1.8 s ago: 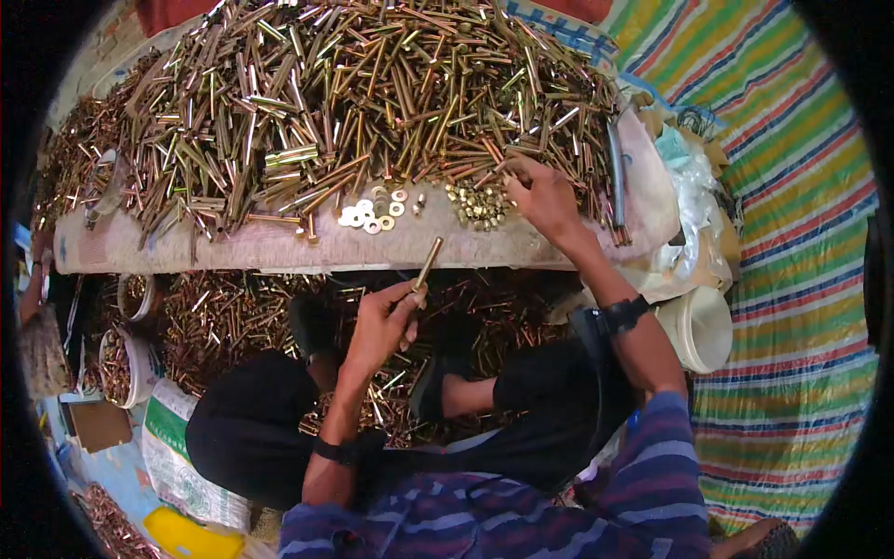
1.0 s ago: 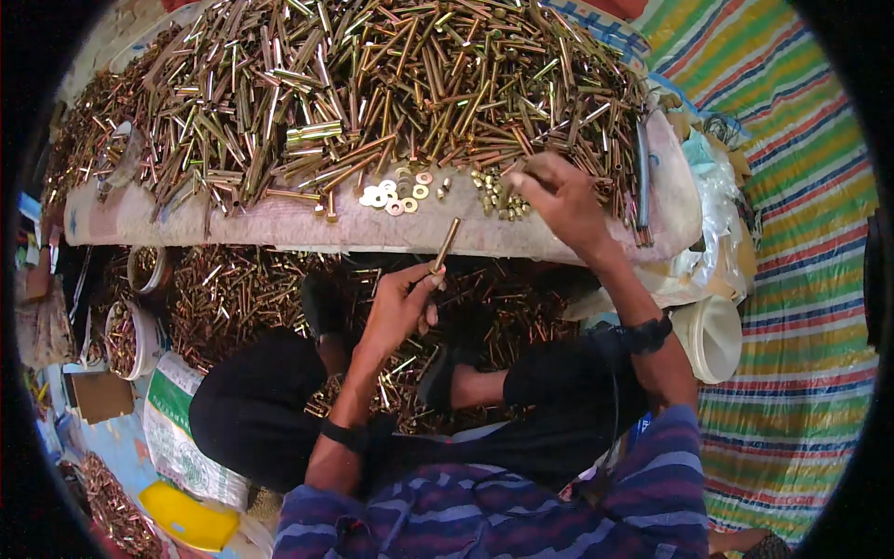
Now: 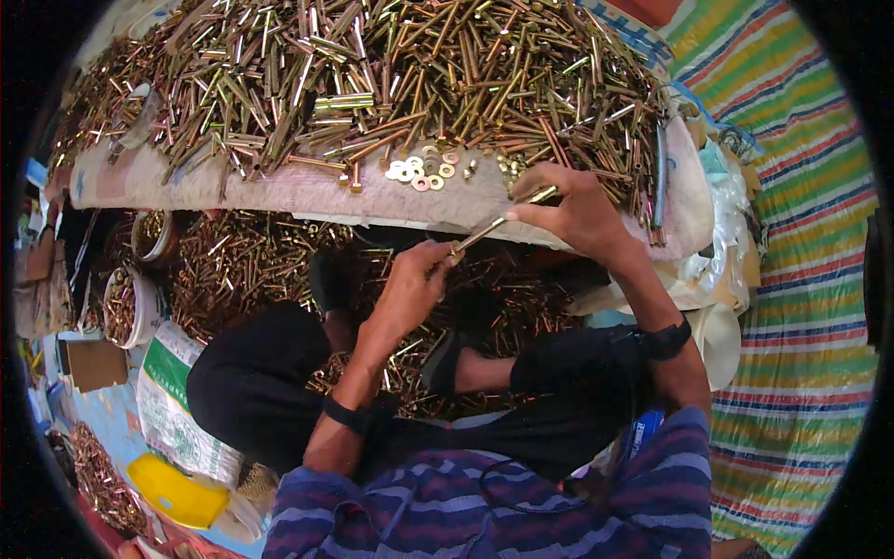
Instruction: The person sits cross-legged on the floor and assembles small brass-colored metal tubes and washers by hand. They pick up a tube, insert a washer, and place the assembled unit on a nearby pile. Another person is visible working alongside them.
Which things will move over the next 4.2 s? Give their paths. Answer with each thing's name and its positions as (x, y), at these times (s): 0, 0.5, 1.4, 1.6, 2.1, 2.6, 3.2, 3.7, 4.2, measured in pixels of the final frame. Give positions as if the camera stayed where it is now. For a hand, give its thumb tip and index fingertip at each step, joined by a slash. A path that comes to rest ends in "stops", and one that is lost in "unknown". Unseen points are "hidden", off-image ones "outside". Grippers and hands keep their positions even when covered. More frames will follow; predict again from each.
brass-colored hex bolt: (478, 236) (465, 237) (448, 219) (456, 224) (479, 241) (479, 247) (480, 256) (482, 267) (484, 273)
brass-colored metal sleeve tube: (534, 200) (474, 220) (448, 219) (456, 224) (479, 241) (479, 247) (480, 256) (482, 267) (484, 273)
small brass cone nut: hidden hidden hidden (502, 198) (509, 219) (509, 229) (512, 241) (512, 257) (509, 262)
left hand: (449, 262)/(453, 249) (456, 257)/(462, 253) (444, 249)/(447, 256) (449, 253)/(452, 258) (458, 267)/(463, 267) (456, 272)/(459, 273) (460, 274)/(456, 272) (458, 285)/(456, 277) (464, 289)/(462, 279)
right hand: (515, 216)/(523, 193) (454, 234)/(463, 203) (488, 189)/(495, 181) (509, 208)/(503, 192) (520, 229)/(510, 215) (519, 238)/(509, 222) (521, 248)/(515, 241) (515, 249)/(533, 267) (508, 260)/(528, 275)

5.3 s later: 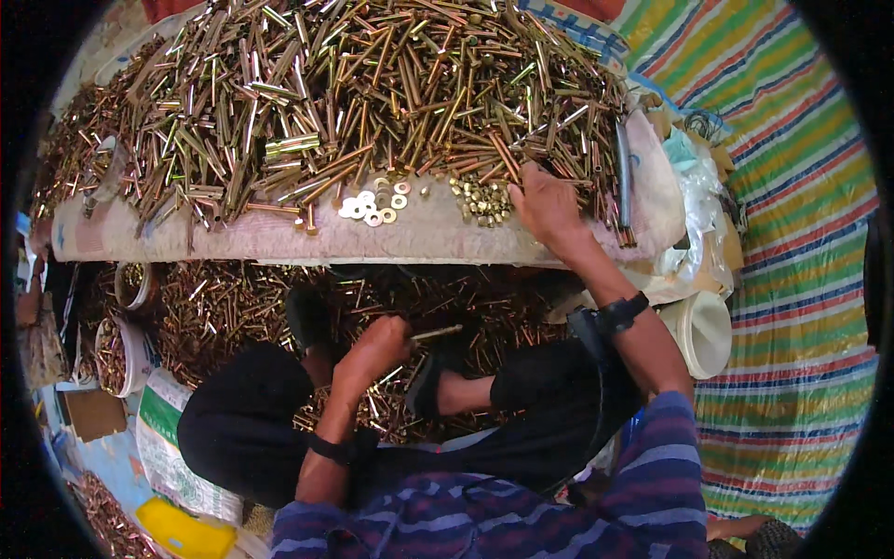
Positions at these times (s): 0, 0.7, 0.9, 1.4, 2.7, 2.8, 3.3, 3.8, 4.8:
brass-colored hex bolt: hidden hidden (384, 263) (378, 259) (421, 276) (422, 280) (419, 276) (432, 278) (445, 284)
flat brass washer: hidden hidden hidden hidden (431, 245) (433, 256) (412, 296) (422, 296) (423, 302)
brass-colored metal sleeve tube: hidden hidden hidden hidden hidden hidden hidden (570, 202) (491, 250)
left hand: (409, 340)/(402, 335) (443, 304)/(443, 303) (409, 275)/(429, 287) (393, 269)/(402, 289) (421, 301)/(421, 294) (422, 301)/(421, 293) (414, 302)/(423, 299) (421, 309)/(431, 302) (416, 316)/(422, 302)
right hand: (515, 187)/(529, 177) (482, 251)/(485, 244) (419, 296)/(422, 285) (427, 225)/(429, 207) (434, 256)/(434, 248) (435, 268)/(434, 260) (531, 238)/(539, 236) (566, 220)/(572, 225) (477, 269)/(475, 268)

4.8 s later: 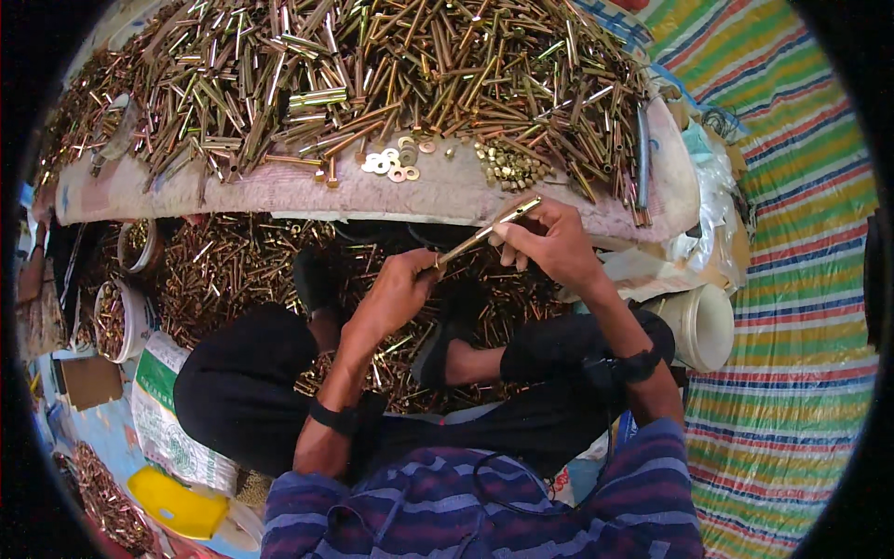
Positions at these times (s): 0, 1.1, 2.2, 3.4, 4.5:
brass-colored hex bolt: (464, 247) (465, 228) (470, 227) (444, 221) (468, 240)
flat brass washer: (440, 264) (449, 241) hidden hidden hidden
brass-colored metal sleeve tube: (515, 212) (497, 203) (473, 221) (444, 221) (468, 240)
small brass cone nut: hidden hidden hidden (490, 186) (500, 227)
left hand: (433, 278)/(439, 264) (454, 257)/(446, 230) (459, 265)/(464, 244) (435, 251)/(441, 249) (436, 260)/(445, 253)
right hand: (501, 231)/(498, 231) (485, 205)/(480, 221) (454, 241)/(461, 244) (493, 194)/(500, 186) (505, 238)/(503, 222)

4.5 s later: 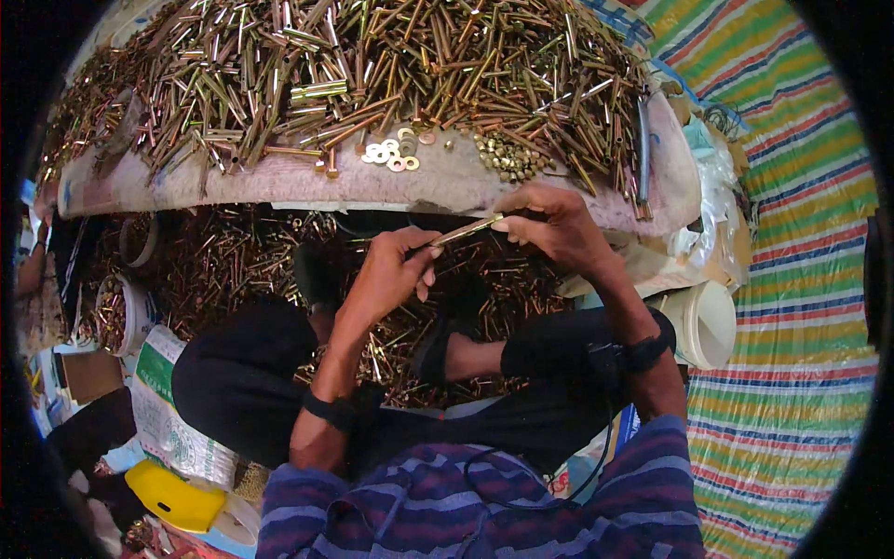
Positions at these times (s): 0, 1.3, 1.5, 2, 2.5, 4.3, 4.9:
brass-colored hex bolt: (467, 231) (460, 275) (465, 291) (452, 301) (448, 324) (418, 271) (372, 201)
brass-colored metal sleeve tube: (467, 231) (460, 275) (465, 291) (452, 301) (448, 324) (418, 271) (372, 201)
small brass cone nut: (499, 217) (493, 275) (499, 294) (487, 299) (480, 319) (463, 265) (420, 197)
left hand: (435, 250)/(444, 243) (429, 244)/(430, 271) (431, 261)/(433, 296) (419, 273)/(426, 299) (413, 291)/(421, 315) (378, 242)/(378, 286) (335, 177)/(327, 229)
right hand: (504, 227)/(502, 212) (501, 276)/(505, 281) (500, 283)/(505, 305) (493, 303)/(495, 313) (491, 322)/(494, 338) (473, 252)/(475, 298) (423, 159)/(422, 197)

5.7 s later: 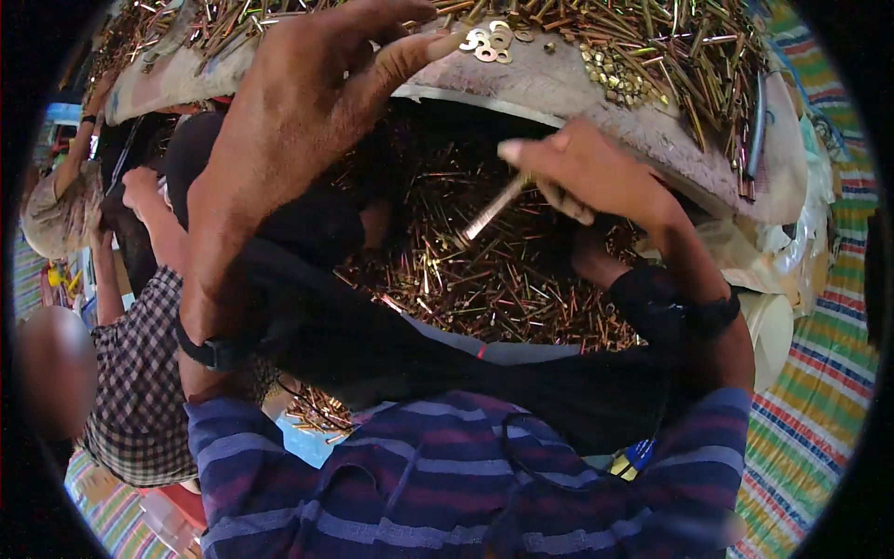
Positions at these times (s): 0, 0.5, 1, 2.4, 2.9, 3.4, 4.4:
left hand: (429, 47)/(412, 37) (403, 52)/(404, 17) (405, 59)/(410, 15) (441, 65)/(428, 14) (422, 87)/(410, 36) (418, 91)/(407, 40) (385, 86)/(387, 49)
right hand: (516, 159)/(559, 197) (500, 233)/(519, 219) (488, 231)/(501, 215) (461, 268)/(464, 249) (402, 315)/(387, 298) (496, 254)/(497, 238) (506, 298)/(512, 288)

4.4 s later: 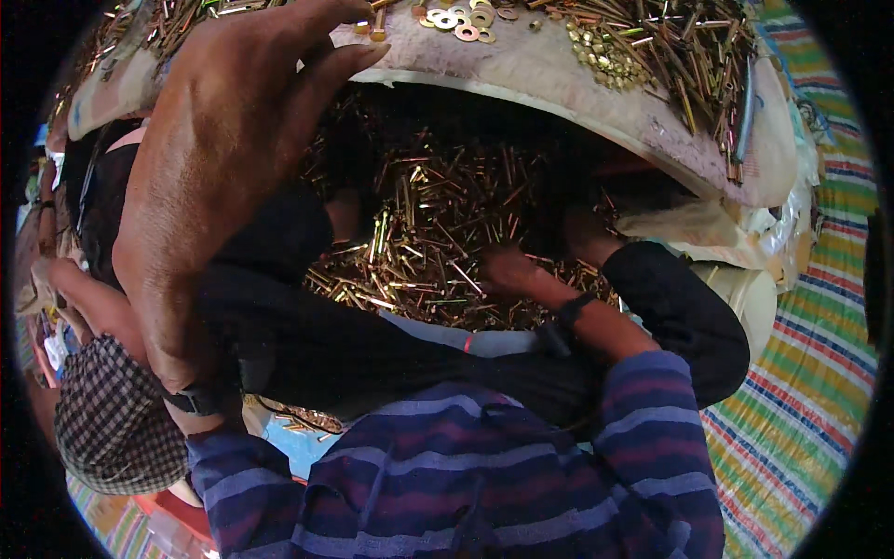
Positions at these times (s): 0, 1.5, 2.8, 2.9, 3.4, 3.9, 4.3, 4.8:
left hand: (357, 70)/(359, 27) (368, 70)/(368, 21) (436, 66)/(434, 26) (463, 95)/(454, 59) (557, 142)/(531, 119) (548, 129)/(528, 119) (536, 120)/(527, 105) (520, 93)/(503, 50)

